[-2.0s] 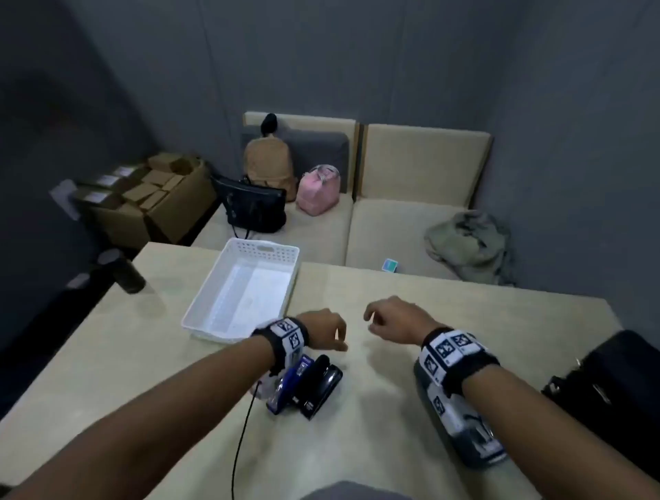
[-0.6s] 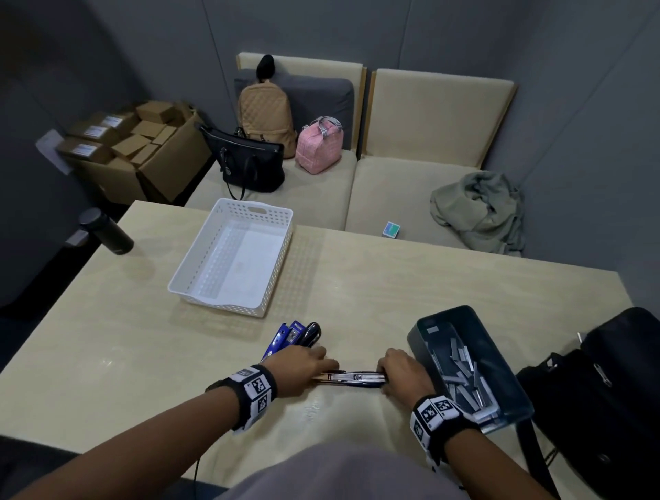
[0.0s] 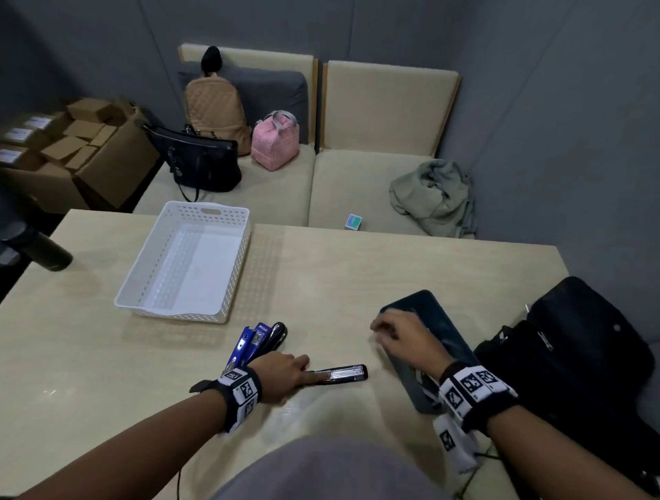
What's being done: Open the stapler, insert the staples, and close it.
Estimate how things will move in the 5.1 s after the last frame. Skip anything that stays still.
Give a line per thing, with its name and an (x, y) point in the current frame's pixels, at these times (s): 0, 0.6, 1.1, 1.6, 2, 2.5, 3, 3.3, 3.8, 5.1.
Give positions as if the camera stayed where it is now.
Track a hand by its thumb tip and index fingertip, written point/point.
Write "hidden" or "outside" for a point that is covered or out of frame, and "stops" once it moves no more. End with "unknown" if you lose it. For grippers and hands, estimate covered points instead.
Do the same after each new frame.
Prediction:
strip of staples: hidden hidden (398, 321) (393, 321) (346, 363) (351, 367) (345, 374) (342, 372) (343, 372) hidden
left hand: (301, 382)/(334, 368) (316, 371)/(325, 372) (313, 371)/(325, 373) (313, 372)/(325, 372) (313, 371)/(327, 372) (314, 372)/(326, 371) (311, 373)/(324, 373) (311, 372)/(323, 372) (311, 373)/(325, 373) (286, 387)/(298, 363)
right hand: (378, 332)/(371, 330) (424, 360)/(417, 358) (409, 320)/(403, 314) (399, 321)/(387, 312) (348, 360)/(344, 357) (354, 377)/(350, 365) (348, 376)/(355, 379) (344, 370)/(347, 374) (350, 368)/(352, 374) (358, 375)/(351, 370)

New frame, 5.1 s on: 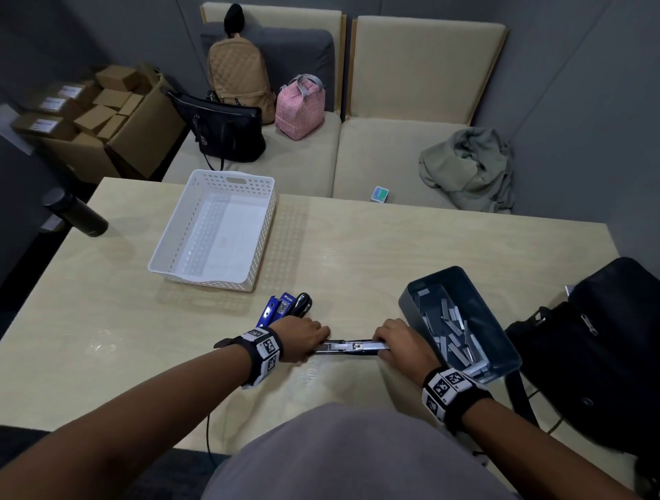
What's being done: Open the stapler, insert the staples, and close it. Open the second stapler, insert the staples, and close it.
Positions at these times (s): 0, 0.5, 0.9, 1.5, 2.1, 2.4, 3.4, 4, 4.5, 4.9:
black stapler: (353, 346) (370, 338) (357, 328) (347, 298) (353, 300) stops
black stapler with orange tip: (300, 306) (300, 306) (300, 306) (327, 332) (351, 344) (339, 337) (368, 346) (358, 347) stops
left hand: (310, 355)/(322, 334) (351, 337)/(353, 327) (356, 322)/(350, 307) (312, 333)/(314, 332) (334, 347)/(345, 334) (294, 331)/(297, 327) (370, 341)/(358, 339) (347, 341)/(341, 336) (335, 337)/(336, 339) (339, 338)/(337, 338)
right hand: (381, 348)/(375, 343) (392, 343)/(370, 318) (365, 332)/(357, 316) (360, 303)/(356, 300) (368, 351)/(368, 348) (375, 347)/(375, 340) (376, 352)/(378, 347) (383, 349)/(382, 348) (378, 336)/(372, 326) (444, 336)/(452, 339)

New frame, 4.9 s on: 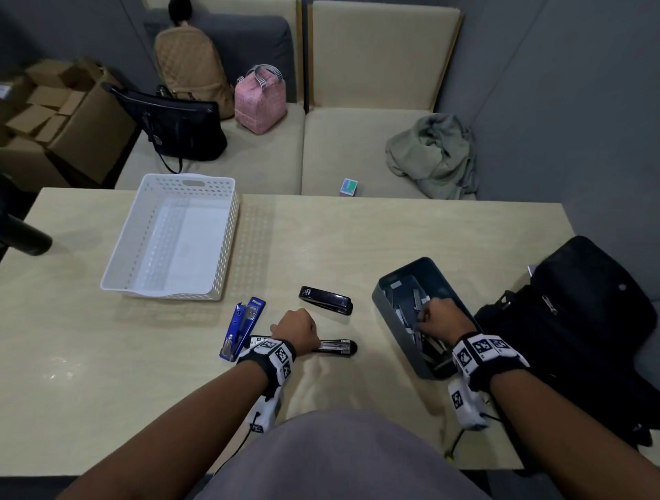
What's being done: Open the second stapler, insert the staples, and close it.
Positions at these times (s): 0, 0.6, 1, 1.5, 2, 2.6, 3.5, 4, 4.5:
strip of staples: hidden hidden hidden (419, 300) (340, 317) (337, 341) (330, 345) stops
right hand: (418, 327)/(425, 329) (416, 339)/(421, 329) (425, 331)/(422, 331) (419, 309)/(420, 310) (343, 313)/(336, 310) (334, 348)/(329, 341) (334, 350)/(334, 347) (330, 350)/(324, 329) (348, 355)/(340, 344)

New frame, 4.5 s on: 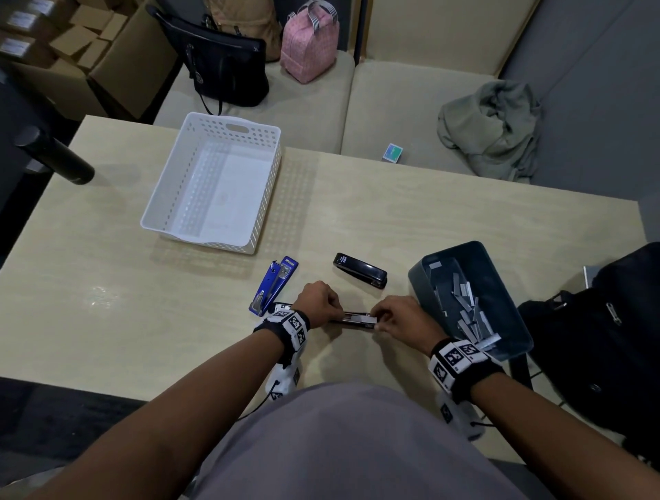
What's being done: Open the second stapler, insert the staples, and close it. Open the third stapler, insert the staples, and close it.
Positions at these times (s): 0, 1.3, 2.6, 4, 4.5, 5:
black stapler with orange tip: (355, 321) (357, 301) (344, 276) stops
blue stapler: (272, 286) (272, 286) (352, 330) (362, 324) stops
left hand: (340, 316)/(341, 315) (332, 290)/(334, 279) (344, 327)/(338, 312) (360, 316)/(351, 312) (357, 315)/(340, 313) (343, 314)/(338, 312)
right hand: (378, 330)/(370, 317) (379, 313)/(372, 300) (347, 332)/(363, 327) (371, 323)/(379, 320) stops

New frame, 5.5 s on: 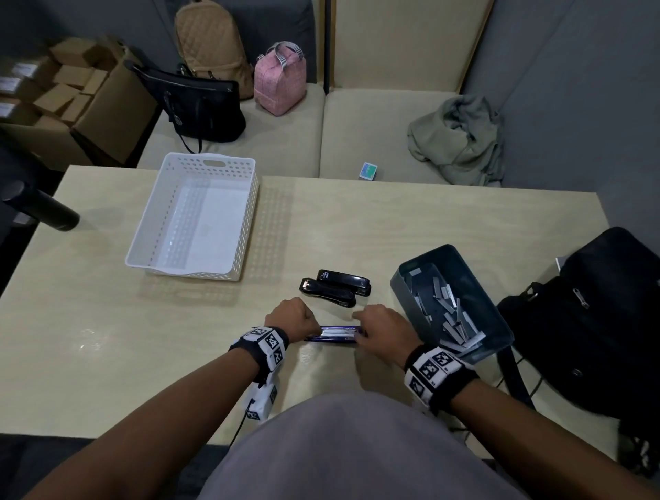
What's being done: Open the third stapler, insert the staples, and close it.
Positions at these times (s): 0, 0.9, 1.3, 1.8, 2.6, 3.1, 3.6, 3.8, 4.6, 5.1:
strip of staples: hidden hidden (437, 282) (369, 280) (332, 331) (332, 329) hidden hidden hidden hidden
left hand: (317, 332)/(316, 332) (319, 332)/(317, 333) (318, 332)/(315, 333) (319, 331)/(311, 331) (318, 331)/(310, 327) (316, 331)/(310, 328) (317, 331)/(309, 330) (314, 342)/(312, 333) (327, 336)/(330, 323) (304, 324)/(317, 311)
right hand: (357, 328)/(355, 321) (438, 288)/(442, 288) (441, 284)/(440, 286) (372, 278)/(368, 271) (349, 330)/(342, 332) (346, 329)/(339, 328) (345, 333)/(341, 329) (345, 332)/(343, 330) (359, 351)/(350, 320) (320, 341)/(330, 332)

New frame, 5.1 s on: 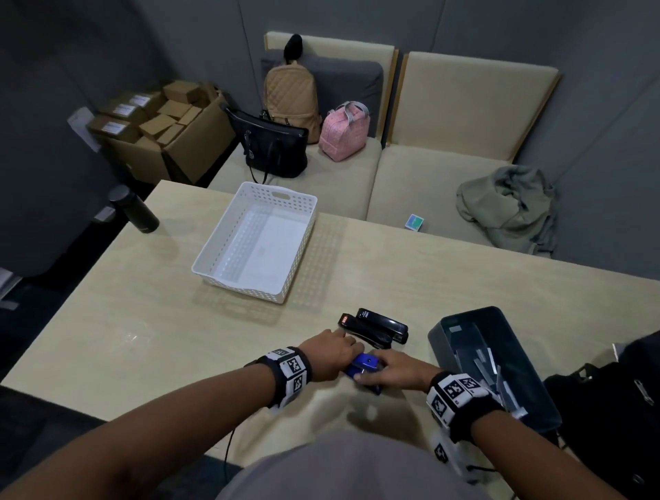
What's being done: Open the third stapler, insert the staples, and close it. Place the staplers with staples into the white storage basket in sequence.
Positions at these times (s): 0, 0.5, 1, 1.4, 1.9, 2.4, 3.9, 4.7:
black stapler: (383, 324) (383, 324) (383, 324) (383, 324) (383, 324) (376, 330) (299, 214) (283, 213)
black stapler with orange tip: (364, 331) (364, 331) (364, 331) (364, 331) (364, 331) (364, 331) (367, 339) (329, 230)
blue stapler: (364, 367) (302, 265) (288, 214) (298, 216) (290, 210) stops
left hand: (340, 358)/(354, 348) (287, 272)/(298, 247) (272, 212)/(275, 207) (280, 223)/(278, 211) (343, 257)/(346, 249) (374, 338)/(367, 322) (288, 221)/(292, 207) (312, 238)/(319, 225)
right hand: (354, 378)/(364, 372) (295, 259)/(296, 268) (305, 212)/(306, 202) (301, 231)/(307, 209) (378, 299)/(376, 296) (390, 328)/(395, 335) (363, 342)/(364, 327) (354, 307)/(373, 282)

